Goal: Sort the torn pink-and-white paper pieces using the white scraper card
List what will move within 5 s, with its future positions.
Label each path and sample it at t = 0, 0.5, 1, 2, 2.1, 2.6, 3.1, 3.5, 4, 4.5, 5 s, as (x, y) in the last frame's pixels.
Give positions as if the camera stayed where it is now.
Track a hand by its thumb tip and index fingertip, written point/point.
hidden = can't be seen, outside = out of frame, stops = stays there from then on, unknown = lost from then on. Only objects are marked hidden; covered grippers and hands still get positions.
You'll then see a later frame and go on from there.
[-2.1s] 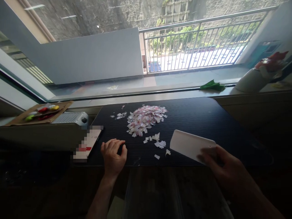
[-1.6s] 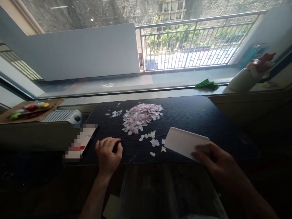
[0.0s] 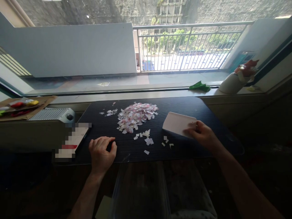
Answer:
white scraper card: (180, 125) (176, 134) (186, 138) (187, 143) (185, 145) (185, 141) (179, 143) (169, 140) (176, 140) (181, 130) (181, 131)
left hand: (113, 142)/(115, 140) (113, 142)/(115, 140) (113, 142)/(115, 140) (113, 142)/(114, 140) (113, 142)/(114, 140) (114, 142)/(116, 141) (117, 159)/(120, 146) (118, 160)/(120, 147) (123, 158)/(124, 149) (153, 147)/(153, 151) (154, 148)/(155, 150)
right hand: (185, 129)/(187, 127) (185, 136)/(185, 134) (195, 141)/(196, 140) (196, 146)/(197, 144) (195, 146)/(196, 145) (193, 145)/(196, 144) (185, 145)/(186, 143) (174, 142)/(176, 140) (185, 143)/(186, 140) (187, 135)/(187, 133) (187, 136)/(188, 134)

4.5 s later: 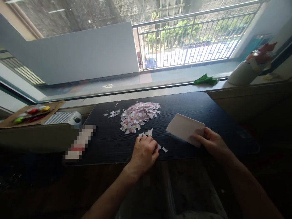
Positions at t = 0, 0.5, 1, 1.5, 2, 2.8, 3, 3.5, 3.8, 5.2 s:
white scraper card: (185, 129) (185, 130) (186, 130) (180, 141) (187, 140) (187, 136) (186, 139) (190, 143) (184, 137) (189, 133)
left hand: (156, 147)/(156, 151) (157, 148)/(158, 150) (156, 138)/(157, 140) (148, 141)/(148, 143) (126, 164)/(128, 154) stops
right hand: (192, 134)/(192, 131) (192, 134)/(193, 133) (192, 135)/(194, 133) (189, 144)/(192, 144) (193, 142)/(195, 140) (196, 138)/(198, 137) (195, 141)/(197, 140) (199, 145)/(203, 145) (191, 139)/(194, 138) (195, 136)/(198, 135)

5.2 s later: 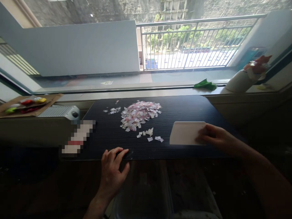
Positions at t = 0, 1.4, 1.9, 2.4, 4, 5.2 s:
white scraper card: (188, 133) (184, 142) (168, 123) (158, 126) (185, 131) (195, 132)
small bunch of torn paper scraps: (149, 132) (149, 132) (149, 132) (155, 140) (167, 140) (174, 143)
right hand: (195, 137)/(197, 135) (194, 143)/(195, 140) (176, 127)/(176, 126) (164, 129)/(166, 128) (197, 135)/(197, 133) (204, 137)/(206, 135)

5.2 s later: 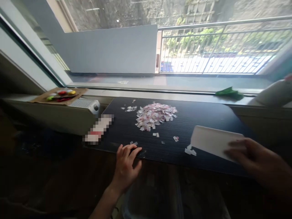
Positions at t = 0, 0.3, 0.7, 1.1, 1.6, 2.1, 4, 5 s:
white scraper card: (217, 143) (230, 144) (215, 148) (216, 154) (227, 157) (200, 143) hidden (175, 138)
small bunch of torn paper scraps: (190, 150) (197, 156) (199, 159) (200, 165) hidden hidden hidden hidden
left hand: (138, 159)/(142, 149) (138, 157)/(141, 148) (138, 157)/(141, 148) (139, 160)/(141, 149) (141, 167)/(144, 153) (140, 167)/(144, 155) (130, 154)/(133, 145) (137, 157)/(143, 149)
right hand: (229, 151)/(230, 149) (244, 150)/(245, 150) (228, 155)/(229, 153) (230, 162)/(231, 159) (240, 167)/(242, 165) (211, 147)/(212, 145) unknown

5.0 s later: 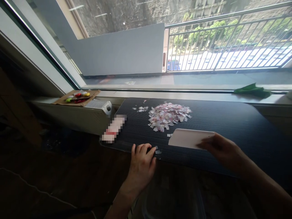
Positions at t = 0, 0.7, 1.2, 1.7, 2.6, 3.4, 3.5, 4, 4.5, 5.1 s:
white scraper card: (192, 139) (212, 143) (201, 140) (201, 149) (199, 138) (192, 154) (193, 157) (190, 134) (213, 145) (221, 151)
left hand: (152, 158)/(157, 150) (179, 165)/(167, 145) (147, 156)/(143, 144) (144, 160)/(141, 144) (147, 163)/(145, 146) (148, 164)/(146, 147) (148, 164)/(146, 147) (149, 163)/(147, 147) (153, 163)/(152, 149) (160, 165)/(163, 156)
right hand: (199, 143)/(199, 143) (219, 150)/(219, 149) (212, 145)/(211, 144) (213, 155)/(211, 155) (208, 145)/(208, 144) (204, 160)/(204, 160) (206, 162)/(207, 162) (200, 141)/(201, 140) (231, 152)/(231, 151) (239, 157)/(237, 156)

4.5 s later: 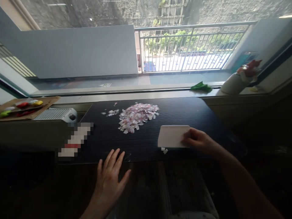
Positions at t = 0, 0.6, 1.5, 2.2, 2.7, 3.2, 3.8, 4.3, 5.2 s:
white scraper card: (174, 136) (181, 140) (158, 125) (145, 128) (162, 134) (164, 136) (167, 135) (163, 140) (170, 135)
left hand: (124, 167)/(124, 152) (130, 167)/(133, 157) (124, 159)/(127, 149) (123, 166)/(127, 156) (122, 167)/(127, 157) (123, 167)/(126, 156) (123, 168)/(126, 156) stops
right hand: (185, 140)/(186, 139) (191, 142)/(191, 141) (166, 127)/(166, 127) (156, 129)/(154, 130) (168, 136)/(167, 135) (170, 139)/(169, 138) (177, 139)/(176, 138) (174, 143)/(174, 143) (182, 136)/(183, 137)

